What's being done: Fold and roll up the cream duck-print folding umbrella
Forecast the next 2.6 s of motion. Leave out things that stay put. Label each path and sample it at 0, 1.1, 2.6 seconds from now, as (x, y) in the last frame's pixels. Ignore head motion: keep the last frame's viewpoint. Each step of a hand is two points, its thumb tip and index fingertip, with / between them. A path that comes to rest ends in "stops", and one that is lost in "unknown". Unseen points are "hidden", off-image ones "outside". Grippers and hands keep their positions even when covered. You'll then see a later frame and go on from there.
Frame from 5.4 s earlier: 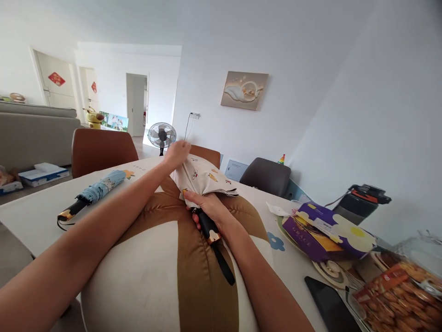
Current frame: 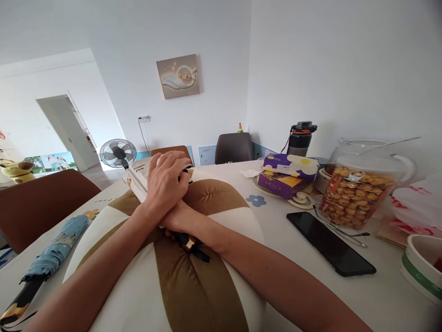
cream duck-print folding umbrella: (157, 196) (180, 175) (185, 177)
left hand: (183, 170)/(192, 162) (138, 160)/(143, 147) (155, 176)/(171, 169)
right hand: (154, 217)/(157, 220) (170, 184)/(177, 188) (175, 179)/(177, 184)

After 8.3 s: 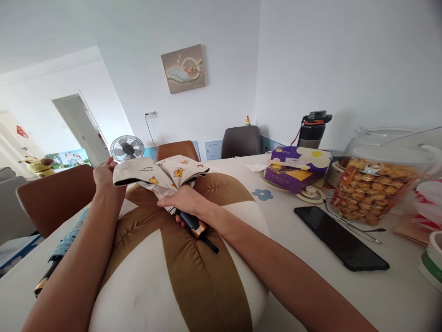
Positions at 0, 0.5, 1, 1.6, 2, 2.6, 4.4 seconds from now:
cream duck-print folding umbrella: (166, 184) (166, 185) (169, 185) (172, 184) (173, 180) (187, 175) (182, 173)
right hand: (158, 204)/(166, 206) (158, 204)/(164, 201) (160, 193)/(166, 202) (166, 194)/(174, 197) (170, 198)/(175, 195) (179, 185)/(183, 186) (176, 183)/(181, 196)

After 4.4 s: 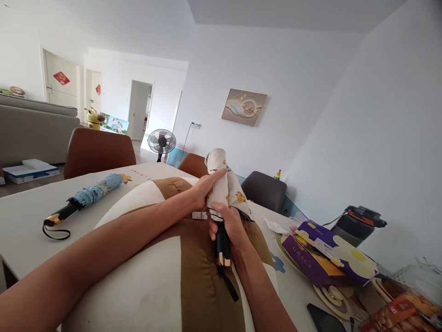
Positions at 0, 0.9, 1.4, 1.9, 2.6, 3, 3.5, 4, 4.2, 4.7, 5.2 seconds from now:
cream duck-print folding umbrella: (220, 196) (217, 194) (216, 189) (213, 191) (206, 198) (204, 195) (206, 198) (204, 202) (203, 203) (202, 199) (200, 197)
left hand: (226, 167)/(229, 182) (216, 183)/(213, 185) (216, 180)/(208, 177) (204, 165)/(199, 168) (205, 156)/(203, 157) (201, 155)/(203, 155) unknown
right hand: (213, 203)/(211, 217) (215, 193)/(202, 215) (216, 194)/(202, 210) (210, 198)/(202, 210) (196, 203)/(200, 219) (200, 199)/(197, 206) (199, 202)/(200, 207) (189, 210)/(194, 211) (188, 211)/(193, 212) (187, 215)/(189, 213) (184, 215)/(187, 204)

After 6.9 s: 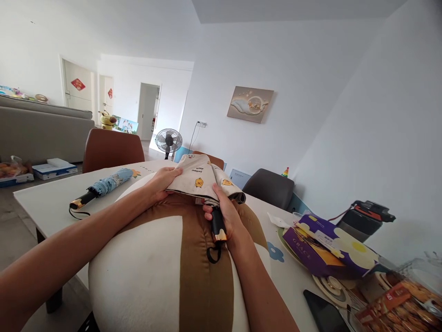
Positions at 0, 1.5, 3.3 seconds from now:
cream duck-print folding umbrella: (204, 186) (225, 186) (207, 184)
left hand: (184, 170)/(185, 173) (235, 170)/(230, 173) unknown
right hand: (212, 183)/(206, 190) (220, 183)/(217, 195) (212, 182)/(204, 200)

